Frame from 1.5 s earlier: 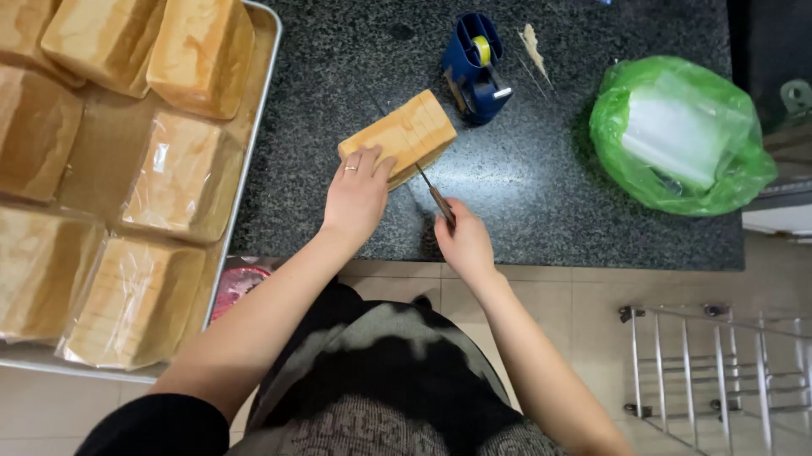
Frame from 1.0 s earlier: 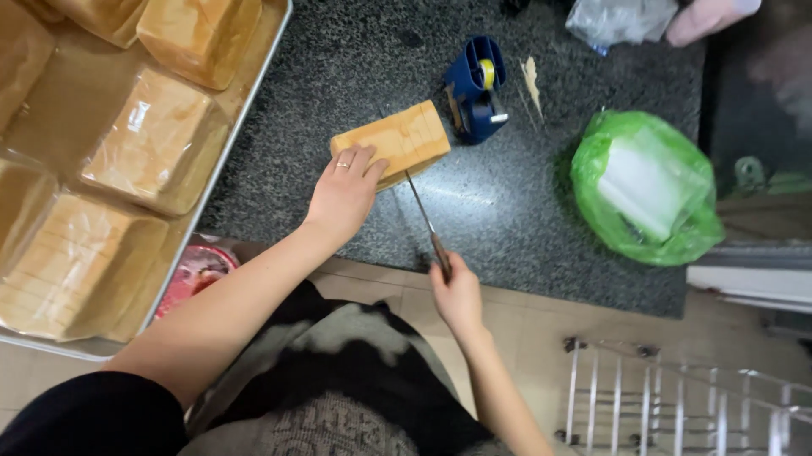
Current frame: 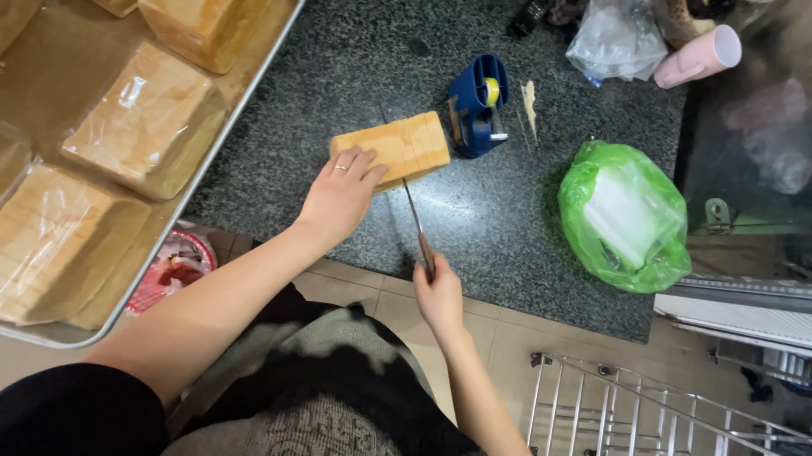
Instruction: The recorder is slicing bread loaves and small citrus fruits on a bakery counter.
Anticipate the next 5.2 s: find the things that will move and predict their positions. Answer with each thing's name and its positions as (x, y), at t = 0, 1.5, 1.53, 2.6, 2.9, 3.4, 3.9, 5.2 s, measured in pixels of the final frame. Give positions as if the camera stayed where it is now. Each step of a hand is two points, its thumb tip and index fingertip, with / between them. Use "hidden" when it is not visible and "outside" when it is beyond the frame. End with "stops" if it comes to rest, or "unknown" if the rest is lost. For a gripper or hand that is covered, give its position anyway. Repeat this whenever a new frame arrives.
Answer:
long bread knife with dark handle: (411, 205) (460, 230) (460, 231) (417, 211) (420, 220) (399, 158) (413, 215) (405, 192)
left hand: (368, 183)/(381, 167) (377, 192)/(384, 163) stops
right hand: (416, 265)/(424, 256) (461, 280)/(451, 278) (460, 287)/(451, 286) (435, 287)/(440, 269) (439, 295)/(444, 277) (415, 222)/(418, 207) (432, 284)/(428, 260) (421, 260)/(419, 237)

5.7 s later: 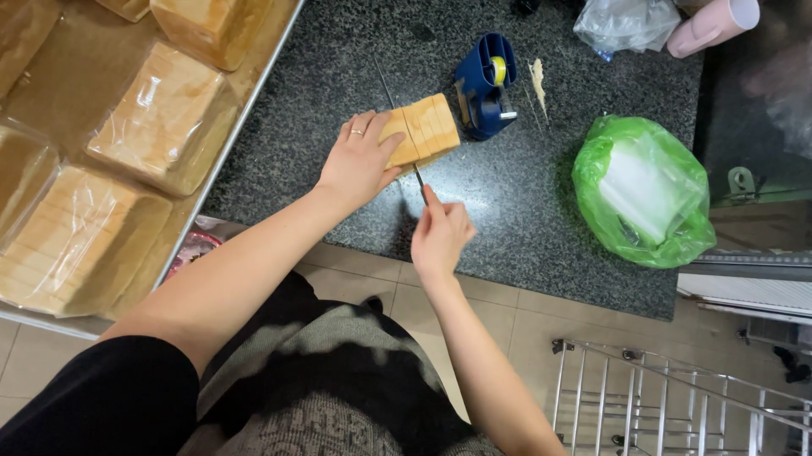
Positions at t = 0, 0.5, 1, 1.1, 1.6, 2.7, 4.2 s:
long bread knife with dark handle: (406, 133) (419, 192) (406, 128) (409, 139) (416, 177) (412, 148) (421, 187)
left hand: (395, 173)/(400, 136) (392, 174)/(396, 137) (395, 172)/(399, 136) (395, 173)/(399, 136) (394, 173)/(400, 136) (386, 173)/(398, 153) (382, 171)/(395, 153)
right hand: (427, 208)/(423, 186) (437, 259)/(435, 237) (424, 198)/(420, 177) (424, 211)/(422, 190) (435, 247)/(433, 225) (428, 217)/(427, 195) (440, 260)/(439, 239)

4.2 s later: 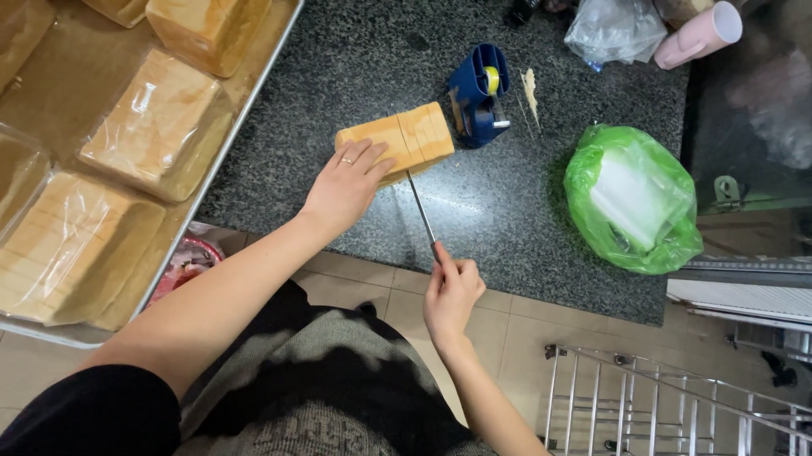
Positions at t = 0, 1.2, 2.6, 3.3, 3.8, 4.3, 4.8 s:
long bread knife with dark handle: (415, 194) (400, 139) (414, 197) (402, 164) (404, 167) (407, 177) (403, 154)
right hand: (435, 266)/(433, 245) (421, 214)/(419, 194) (437, 266)/(436, 245) (424, 232)/(422, 211) (429, 233)/(425, 215) (429, 243)/(428, 224) (421, 220)/(419, 203)

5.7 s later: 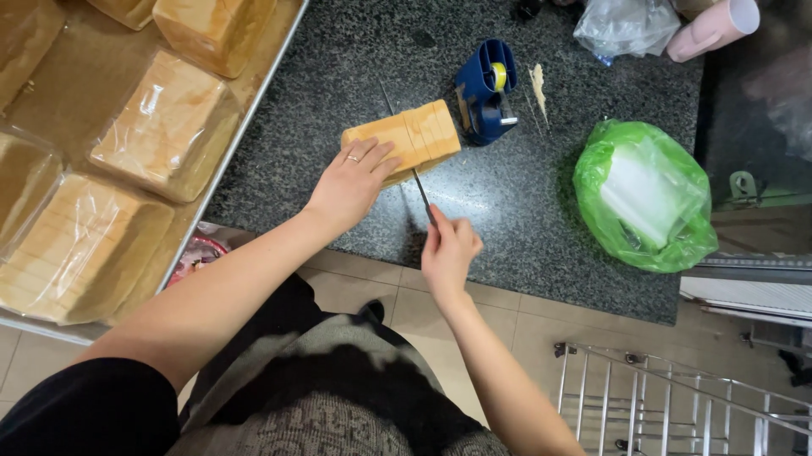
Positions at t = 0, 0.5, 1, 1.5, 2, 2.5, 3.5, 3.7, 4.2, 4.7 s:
long bread knife with dark handle: (412, 158) (418, 179) (409, 139) (423, 194) (410, 141) (416, 185) (407, 147) (407, 144) (413, 180) (410, 165)
right hand: (430, 225)/(431, 206) (437, 251)/(437, 230) (425, 202)/(425, 183) (441, 264)/(442, 244) (424, 205)/(424, 186) (435, 255)/(436, 235) (422, 213)/(422, 195) (421, 210)/(422, 192) (431, 244)/(433, 225) (424, 229)/(428, 211)

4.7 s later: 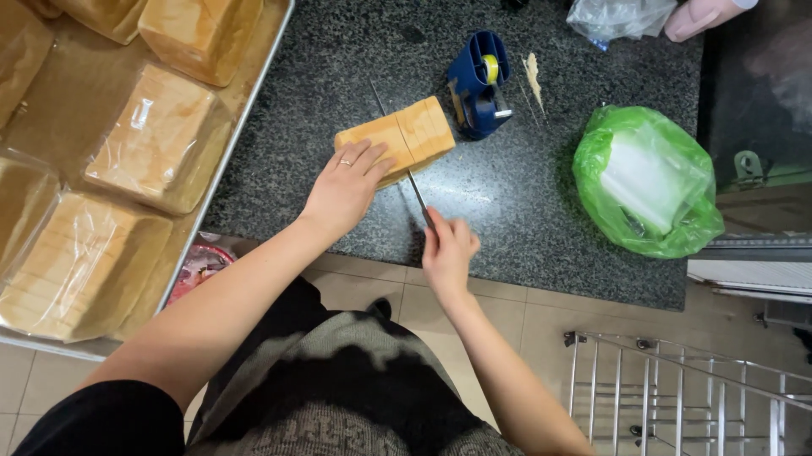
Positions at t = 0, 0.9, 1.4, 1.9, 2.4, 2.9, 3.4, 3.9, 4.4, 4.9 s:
long bread knife with dark handle: (407, 163) (408, 170) (404, 153) (416, 193) (401, 137) (419, 193) (406, 148) (411, 178) (410, 176) (406, 153)
right hand: (425, 228)/(428, 209) (428, 234)/(429, 216) (422, 220)/(424, 201) (438, 261)/(439, 240) (416, 203)/(417, 185) (441, 262)/(442, 241) (422, 214)/(422, 194) (434, 241)/(433, 223) (431, 236)/(430, 217) (424, 216)/(424, 197)

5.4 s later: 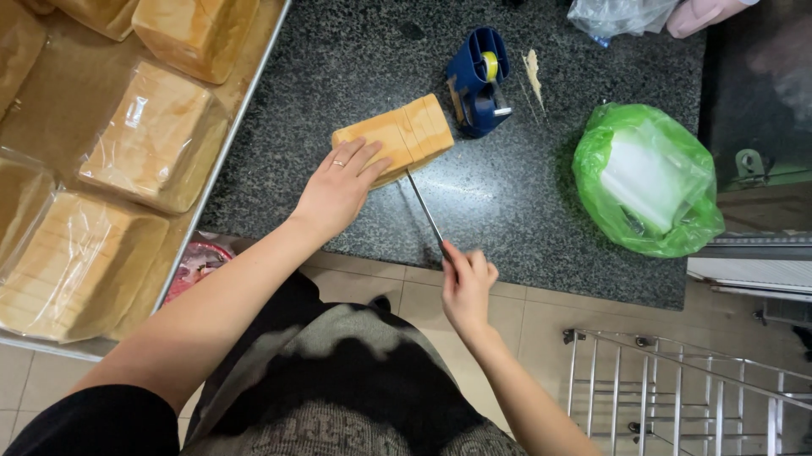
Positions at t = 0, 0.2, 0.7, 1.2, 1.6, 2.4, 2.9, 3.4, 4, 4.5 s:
long bread knife with dark handle: (417, 193) (413, 186) (407, 155) (407, 172) (404, 155) (400, 137) (412, 187) (399, 140) (406, 172) (407, 179)
right hand: (443, 263)/(441, 243) (441, 257)/(439, 236) (425, 220)/(424, 201) (429, 232)/(428, 213) (423, 220)/(422, 200) (414, 202)/(414, 182) (437, 253)/(435, 233) (416, 205)/(415, 186) (428, 232)/(425, 212) (431, 244)/(429, 223)

